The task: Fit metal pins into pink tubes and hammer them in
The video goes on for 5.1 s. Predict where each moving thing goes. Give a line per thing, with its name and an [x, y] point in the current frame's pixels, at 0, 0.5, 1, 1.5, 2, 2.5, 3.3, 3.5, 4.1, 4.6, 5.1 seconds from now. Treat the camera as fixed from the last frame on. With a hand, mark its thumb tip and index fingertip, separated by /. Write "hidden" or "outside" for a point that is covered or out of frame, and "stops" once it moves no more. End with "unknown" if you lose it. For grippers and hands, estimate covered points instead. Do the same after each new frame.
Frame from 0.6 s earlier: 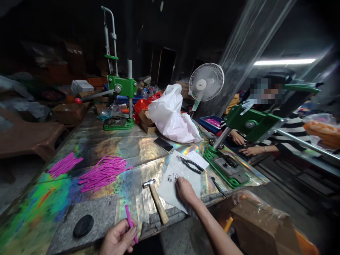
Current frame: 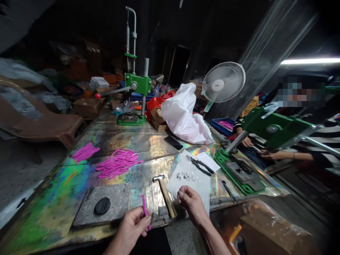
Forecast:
pink tube: [146, 212] [146, 210] [143, 213] [134, 207] [134, 208] [133, 207] [134, 207] [133, 207] [100, 201] [80, 207] [81, 208]
small metal pin: [179, 192] [153, 209] [151, 214] [145, 221] [146, 222] [146, 219] hidden hidden hidden hidden hidden
left hand: [153, 215]/[152, 220] [156, 212]/[154, 222] [152, 215]/[149, 225] [144, 206]/[143, 209] [143, 206]/[142, 210] [143, 206]/[143, 209] [142, 206]/[143, 210] [142, 205]/[143, 209] [113, 200]/[112, 203] [93, 204]/[92, 207] [93, 208]/[94, 209]
right hand: [179, 190]/[182, 196] [156, 207]/[159, 216] [151, 213]/[156, 221] [147, 217]/[152, 228] [147, 217]/[152, 229] [148, 216]/[149, 227] [147, 214]/[149, 225] [147, 212]/[150, 222] [146, 216]/[148, 227] [149, 222]/[151, 230] [154, 218]/[156, 225]

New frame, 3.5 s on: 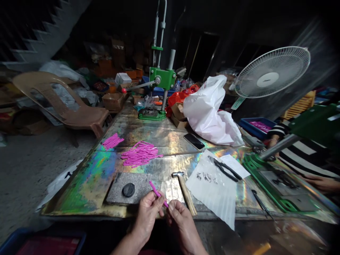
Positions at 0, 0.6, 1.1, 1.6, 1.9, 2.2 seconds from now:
pink tube: [159, 195] [131, 184] [114, 186] [114, 186] [121, 186] [122, 187]
left hand: [166, 195]/[165, 199] [140, 185]/[139, 187] [123, 185]/[122, 187] [122, 188]/[123, 190] [124, 188]/[128, 192] [125, 188]/[128, 194]
right hand: [169, 203]/[172, 213] [168, 206]/[169, 216] [171, 212]/[172, 220] [176, 210]/[176, 217] [183, 196]/[186, 193] [186, 193]/[186, 193]

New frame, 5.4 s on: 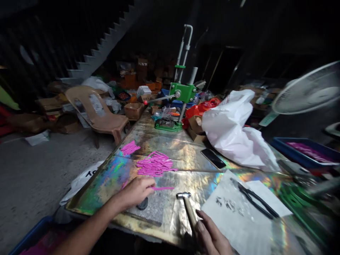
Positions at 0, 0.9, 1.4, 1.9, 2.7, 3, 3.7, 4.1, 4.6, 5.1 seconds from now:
pink tube: [161, 188] [175, 209] [174, 217] [175, 222] [179, 225] [183, 226] [179, 225] [170, 212] [169, 211] [171, 215]
small metal pin: hidden hidden hidden hidden [223, 216] [203, 220] [185, 230] [182, 230] [182, 229] hidden
left hand: [153, 187]/[153, 194] [186, 217]/[182, 216] [183, 224]/[179, 225] [186, 229]/[181, 229] [189, 234]/[184, 238] [195, 234]/[190, 239] [187, 232]/[185, 241] [177, 214]/[176, 218] [178, 215]/[177, 218] [180, 219]/[180, 222]
right hand: [199, 223]/[195, 214] [217, 213]/[209, 203] [228, 220]/[220, 212] [230, 211]/[226, 211] [225, 217]/[224, 220] [206, 219]/[207, 228] [186, 226]/[190, 240] [185, 223]/[188, 237] [184, 226]/[186, 238] [184, 227]/[184, 240]

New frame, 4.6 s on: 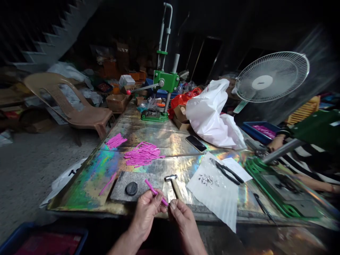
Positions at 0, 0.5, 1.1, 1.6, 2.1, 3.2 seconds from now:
wooden-handled hammer: [177, 191] [177, 191] [177, 191] [177, 194] [177, 194] [155, 184]
pink tube: [156, 193] [158, 196] [150, 191] [117, 183] [118, 184] [127, 186]
left hand: [164, 194]/[164, 197] [166, 197]/[167, 200] [156, 190]/[156, 193] [124, 183]/[125, 186] [125, 185]/[126, 187] [128, 187]/[133, 192]
right hand: [170, 203]/[172, 212] [170, 203]/[171, 214] [167, 200]/[166, 208] [181, 200]/[181, 209] [183, 199]/[184, 206] [160, 205]/[151, 183]

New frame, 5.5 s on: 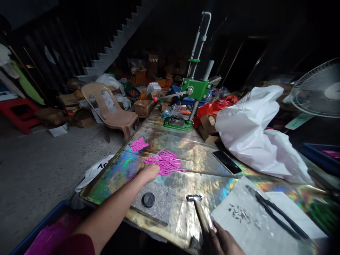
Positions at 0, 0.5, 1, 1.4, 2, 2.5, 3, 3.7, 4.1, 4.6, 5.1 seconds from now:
pink tube: hidden [172, 195] [187, 223] [182, 213] [185, 221] [187, 229] [183, 228] [175, 214] [176, 215] [173, 215] [139, 190]
small metal pin: hidden hidden hidden hidden hidden [214, 232] [189, 239] [186, 235] [186, 235] hidden hidden
left hand: [160, 175]/[159, 171] [159, 193]/[162, 200] [186, 230]/[184, 217] [193, 225]/[189, 224] [194, 231]/[189, 231] [197, 240]/[193, 240] [192, 237]/[187, 246] [184, 221]/[181, 221] [185, 222]/[183, 224] [182, 221]/[180, 224] [145, 193]/[143, 196]

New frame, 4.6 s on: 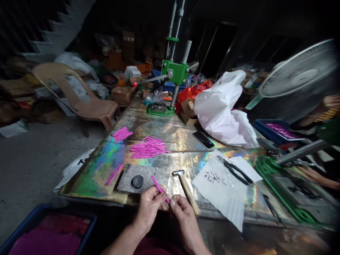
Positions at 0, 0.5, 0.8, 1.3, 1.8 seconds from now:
wooden-handled hammer: [186, 191] [186, 191] [186, 191] [184, 188] [186, 182]
pink tube: [160, 189] [126, 175] [128, 177] [130, 176] [135, 177]
left hand: [168, 192]/[166, 195] [132, 177]/[130, 180] [132, 179]/[133, 180] [133, 180]/[135, 181] [136, 180]/[139, 185]
right hand: [171, 199]/[175, 209] [178, 203]/[179, 212] [178, 204]/[180, 213] [187, 197]/[188, 197] [186, 193]/[188, 194]

